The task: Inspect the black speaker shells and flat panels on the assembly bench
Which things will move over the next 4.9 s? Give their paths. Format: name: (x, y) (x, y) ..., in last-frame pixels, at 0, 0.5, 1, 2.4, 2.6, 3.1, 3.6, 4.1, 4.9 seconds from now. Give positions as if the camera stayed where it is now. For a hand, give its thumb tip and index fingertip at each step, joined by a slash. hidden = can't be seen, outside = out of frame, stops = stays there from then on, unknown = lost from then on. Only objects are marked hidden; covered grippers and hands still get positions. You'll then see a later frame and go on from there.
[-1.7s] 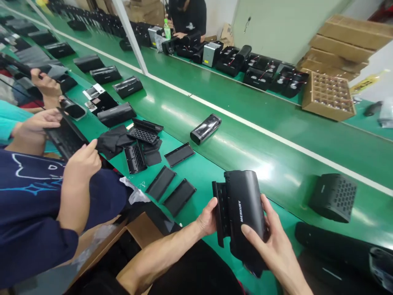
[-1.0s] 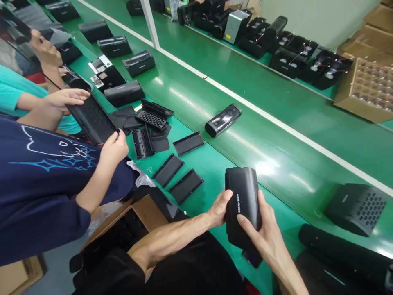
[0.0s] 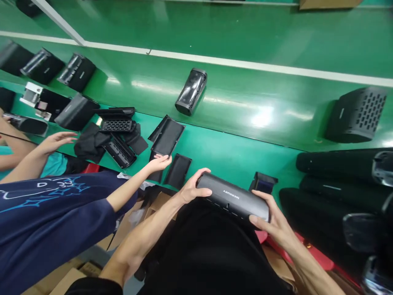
black speaker shell: (233, 199) (230, 172) (249, 199) (238, 189) (237, 187) (234, 180) (244, 157) (278, 108) (326, 90)
black grille panel: hidden (232, 172) (245, 210) (236, 191) (236, 189) (233, 181) (246, 156) (283, 106) (331, 90)
black grille panel: (168, 138) (168, 138) (168, 138) (168, 138) (168, 138) (168, 138) (168, 138) (183, 137) (230, 158)
left hand: (212, 192)/(211, 172) (219, 175)/(217, 162) (217, 208)/(216, 175) (208, 173)/(206, 181) (209, 172)/(206, 180) (207, 167)/(206, 177) (194, 147)/(194, 154) (189, 128)/(187, 129) (203, 151)/(200, 152)
right hand: (251, 213)/(253, 192) (245, 187)/(232, 181) (250, 205)/(249, 183) (248, 194)/(244, 190) (247, 193)/(243, 192) (245, 187)/(240, 189) (260, 162)/(255, 166) (283, 121)/(271, 125) (243, 165)/(240, 172)

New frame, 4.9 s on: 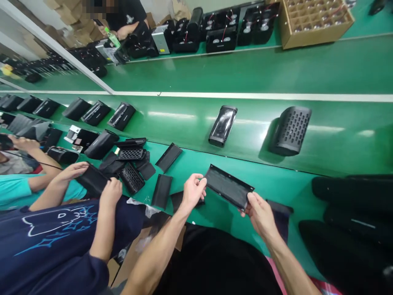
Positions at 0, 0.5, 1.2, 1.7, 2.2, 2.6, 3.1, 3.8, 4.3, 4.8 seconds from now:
black grille panel: (228, 188) (237, 214) (241, 225) (241, 225) (238, 217) (239, 217) (240, 217) (240, 222) (236, 223) (232, 219)
left hand: (205, 177)/(203, 178) (214, 199)/(209, 206) (214, 214)/(205, 216) (216, 221)/(207, 218) (216, 215)/(215, 211) (216, 216)/(216, 210) (215, 204)/(211, 211) (228, 208)/(227, 199) (230, 207)/(225, 213) (225, 203)/(223, 209)
right hand: (246, 193)/(245, 200) (259, 211)/(261, 220) (266, 216)/(273, 232) (265, 218)/(263, 225) (257, 210)/(259, 220) (257, 207)/(260, 219) (257, 208)/(261, 219) (253, 203)/(255, 213) (247, 202)/(251, 212) (254, 199)/(247, 201)

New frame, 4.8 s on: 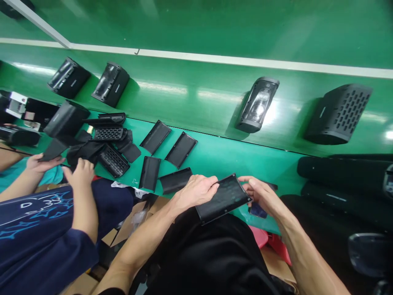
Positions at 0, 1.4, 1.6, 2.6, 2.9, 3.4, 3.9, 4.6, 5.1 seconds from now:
black grille panel: (222, 199) (225, 192) (221, 186) stops
left hand: (216, 184)/(213, 190) (217, 174)/(217, 175) (212, 171)/(212, 171) stops
right hand: (246, 180)/(238, 181) (223, 168)/(225, 171) (230, 171)/(230, 170) (224, 178)/(227, 182) stops

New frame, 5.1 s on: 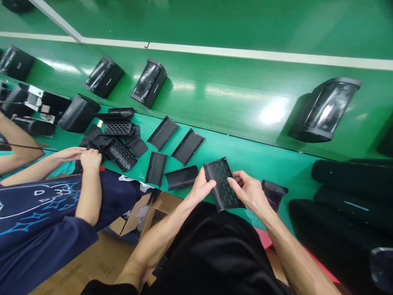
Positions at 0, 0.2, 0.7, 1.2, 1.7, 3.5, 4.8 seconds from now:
black speaker shell: (325, 111) (325, 111) (325, 111) (325, 111) (325, 111) (282, 118) (198, 201)
black grille panel: (222, 184) (224, 184) (223, 178) (224, 175) (221, 174) (196, 163) (207, 192)
left hand: (216, 182)/(214, 172) (212, 175)/(210, 173) (210, 176)/(204, 176) (214, 179)/(206, 187) (215, 180)/(204, 183) (175, 151)/(212, 156) (201, 179)/(226, 165)
right hand: (229, 178)/(231, 179) (231, 179)/(231, 179) (245, 185)/(251, 175) (235, 188)/(236, 191) (232, 187)/(233, 193) (294, 114)/(290, 114) (223, 194)/(243, 156)

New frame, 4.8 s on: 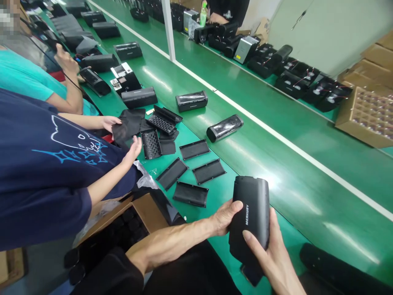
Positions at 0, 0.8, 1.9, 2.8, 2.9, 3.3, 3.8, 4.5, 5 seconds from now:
black speaker shell: (251, 217) (253, 232) (246, 256) (227, 238) (234, 238) (235, 241) (236, 238) (238, 237) (252, 206)
black grille panel: (233, 217) hidden hidden (220, 246) (226, 247) (227, 251) (229, 246) (233, 241) (254, 208)
left hand: (242, 202)/(254, 203) (230, 209)/(235, 185) (234, 268)/(239, 228) unknown
right hand: (247, 227)/(270, 204) (257, 257)/(267, 239) (249, 260)/(247, 231) (245, 248)/(240, 238) (245, 257)/(245, 238) (244, 261)/(247, 241) (250, 256)/(246, 238) (255, 246)/(249, 234) (269, 224)/(259, 217)

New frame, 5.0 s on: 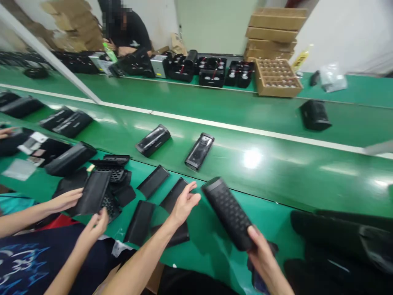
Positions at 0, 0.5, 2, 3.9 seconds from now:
black speaker shell: (229, 213) (273, 161) stops
black grille panel: (232, 213) (278, 160) stops
black grille panel: (154, 181) (154, 181) (228, 276) (222, 258)
left hand: (198, 196)/(195, 185) (174, 186)/(173, 182) (201, 264)/(193, 260) (196, 232)/(192, 248)
right hand: (249, 225)/(241, 219) (273, 174)/(272, 177) (249, 280)/(247, 261) (243, 249)/(244, 264)

